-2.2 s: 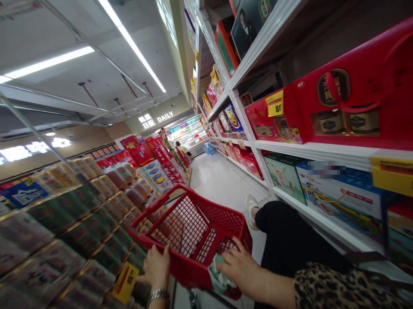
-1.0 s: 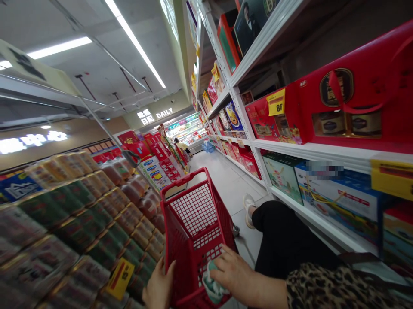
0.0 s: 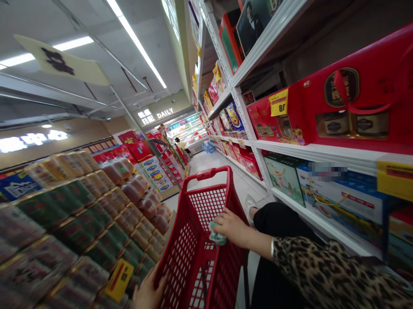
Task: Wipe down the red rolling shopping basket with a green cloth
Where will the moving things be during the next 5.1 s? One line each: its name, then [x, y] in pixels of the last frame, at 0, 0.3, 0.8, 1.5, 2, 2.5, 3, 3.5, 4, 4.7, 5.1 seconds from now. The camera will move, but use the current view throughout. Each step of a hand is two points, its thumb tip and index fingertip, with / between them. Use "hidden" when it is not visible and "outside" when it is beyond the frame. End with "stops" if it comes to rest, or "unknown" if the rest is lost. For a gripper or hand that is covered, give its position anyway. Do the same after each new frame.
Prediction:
red rolling shopping basket: [203, 245] [206, 242] [206, 241] [197, 234] [189, 257] [178, 259] [173, 250] [181, 262] [187, 250] [194, 243] [194, 233]
green cloth: [217, 233] [225, 204] [226, 210] [207, 253] [221, 206] [217, 214] [207, 244] [197, 244] [218, 196] [216, 213] [212, 211]
left hand: [153, 278]/[154, 267] [150, 277]/[152, 268] [156, 259]/[152, 254] [166, 260]/[163, 254] [148, 264]/[152, 262] [171, 242]/[173, 237] [156, 270]/[172, 250] [110, 301]/[144, 280] [102, 257]/[128, 246] [157, 222]/[162, 216] [149, 220]/[154, 215]
right hand: [208, 234]/[206, 235] [215, 205]/[214, 206] [215, 212]/[215, 214] [197, 253]/[198, 253] [212, 208]/[211, 210] [216, 217]/[206, 219] [210, 245]/[189, 252] [201, 241]/[185, 248] [219, 200]/[206, 201] [211, 229]/[201, 217] [207, 222]/[199, 215]

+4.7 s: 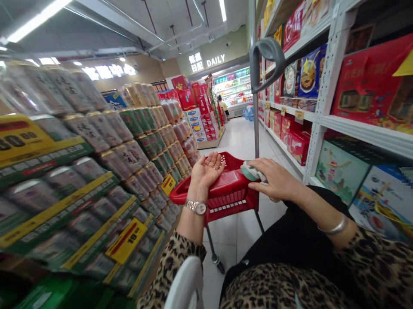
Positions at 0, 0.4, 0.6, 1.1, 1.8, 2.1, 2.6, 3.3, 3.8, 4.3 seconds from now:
red rolling shopping basket: [223, 187] [223, 181] [226, 179] [222, 180] [225, 178] [222, 179] [226, 177] [224, 181] [227, 181] [229, 177]
green cloth: [252, 173] [248, 170] [249, 168] [231, 171] [249, 168] [230, 170] [250, 165] [249, 171] [251, 178] [236, 179]
left hand: [197, 160]/[202, 157] [191, 157]/[196, 155] [194, 155]/[199, 152] [190, 154]/[195, 152] [198, 154]/[202, 152] [196, 154]/[200, 153] [194, 154]/[199, 152] [189, 156]/[194, 154] [189, 156]/[194, 153] [195, 154]/[200, 152]
right hand: [242, 183]/[235, 171] [239, 177]/[234, 169] [238, 176]/[234, 169] [221, 182]/[218, 166] [240, 178]/[238, 170] [221, 183]/[216, 173] [241, 174]/[238, 165] [241, 182]/[240, 171] [243, 190]/[242, 176] [227, 191]/[225, 180]

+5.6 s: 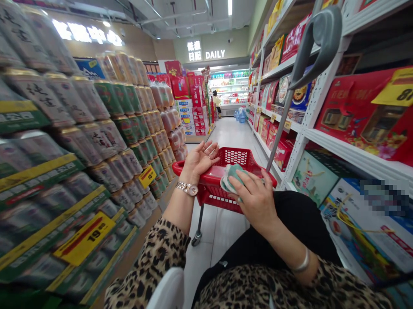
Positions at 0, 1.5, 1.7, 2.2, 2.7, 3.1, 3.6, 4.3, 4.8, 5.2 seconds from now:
red rolling shopping basket: [223, 176] [241, 175] [234, 177] [227, 184] [216, 185] [206, 188] [201, 187] [195, 187] [214, 184] [221, 181]
green cloth: [232, 179] [222, 172] [230, 176] [268, 177] [223, 182] [234, 185] [241, 183] [229, 190] [234, 175] [216, 177]
left hand: [196, 146]/[201, 147] [186, 162]/[186, 168] [183, 164]/[183, 168] [192, 175]/[187, 177] [176, 180]/[171, 183] [163, 182]/[161, 183] [153, 182]/[150, 192] [139, 176]/[144, 183] [178, 175]/[174, 189] [191, 179]/[189, 189]
right hand: [223, 192]/[220, 183] [205, 181]/[200, 175] [219, 187]/[212, 181] [251, 184]/[250, 173] [213, 196]/[205, 188] [227, 191]/[217, 185] [233, 191]/[226, 183] [225, 196]/[215, 189] [224, 185]/[216, 177] [205, 190]/[198, 185]

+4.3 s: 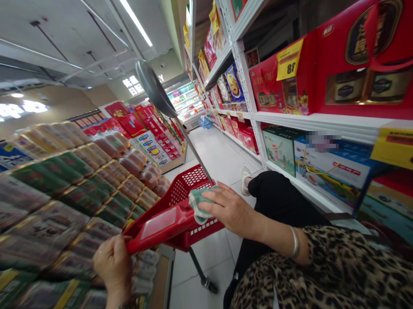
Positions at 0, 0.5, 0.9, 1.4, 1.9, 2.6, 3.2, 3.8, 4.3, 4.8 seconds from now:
red rolling shopping basket: [181, 213] [194, 202] [197, 196] [192, 207] [184, 214] [167, 223] [167, 222] [174, 221] [181, 213] [187, 207]
green cloth: [203, 203] [204, 186] [189, 196] [202, 189] [209, 195] [193, 220] [212, 202] [197, 197] [185, 212] [203, 196]
left hand: [112, 240]/[123, 243] [153, 215]/[155, 231] [167, 211]/[170, 222] [157, 222]/[161, 234] [130, 248]/[140, 247] [116, 266]/[120, 252] [191, 219]/[184, 207] [135, 271]/[151, 259] unknown
right hand: [201, 211]/[190, 211] [199, 200]/[189, 196] [184, 215]/[175, 214] [201, 200]/[189, 201] [211, 205]/[197, 204] [197, 231]/[184, 234] [215, 214]/[203, 207] [194, 208]/[184, 200] [179, 223]/[167, 222] [197, 203]/[188, 202]

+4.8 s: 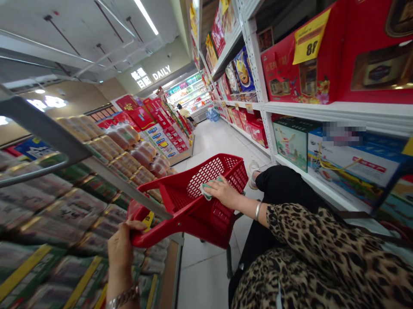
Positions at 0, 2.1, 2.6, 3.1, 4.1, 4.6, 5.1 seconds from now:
red rolling shopping basket: [194, 199] [204, 187] [208, 194] [206, 191] [206, 189] [201, 194] [200, 196]
green cloth: [209, 189] [190, 202] [221, 183] [228, 178] [188, 204] [218, 183] [234, 175]
left hand: [116, 227]/[133, 237] [166, 214]/[165, 217] [172, 212]/[171, 216] [156, 207]/[161, 209] [139, 191]/[161, 201] [128, 196]/[151, 206] [114, 203]/[140, 210]
right hand: [203, 195]/[195, 194] [192, 204]/[183, 199] [219, 188]/[210, 184] [225, 183]/[217, 180] [185, 209]/[174, 204] [217, 188]/[206, 186] [231, 179]/[221, 177]

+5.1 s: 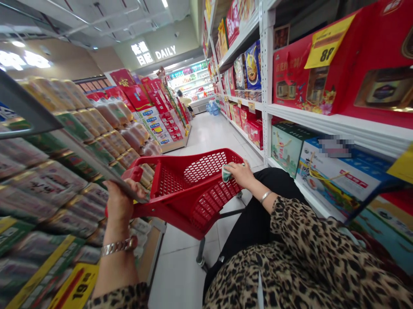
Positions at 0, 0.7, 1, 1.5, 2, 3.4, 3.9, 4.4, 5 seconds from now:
red rolling shopping basket: [190, 189] [189, 188] [188, 191] [188, 191] [185, 192] [189, 189] [186, 191] [185, 191] [180, 197]
green cloth: [226, 173] [232, 174] [215, 183] [162, 204] [204, 186] [178, 196] [204, 183] [225, 172] [211, 183]
left hand: [96, 183]/[125, 195] [89, 181]/[118, 192] [88, 189]/[117, 195] [87, 192]/[117, 198] [89, 192]/[119, 197] [95, 188]/[123, 195] [98, 187]/[125, 194] [93, 188]/[120, 195] [85, 199]/[112, 201]
right hand: [223, 176]/[214, 172] [229, 178]/[219, 175] [212, 187]/[202, 184] [163, 208]/[150, 206] [203, 192]/[192, 189] [179, 200]/[165, 198] [203, 189]/[191, 186] [224, 179]/[212, 175] [208, 189]/[198, 185]

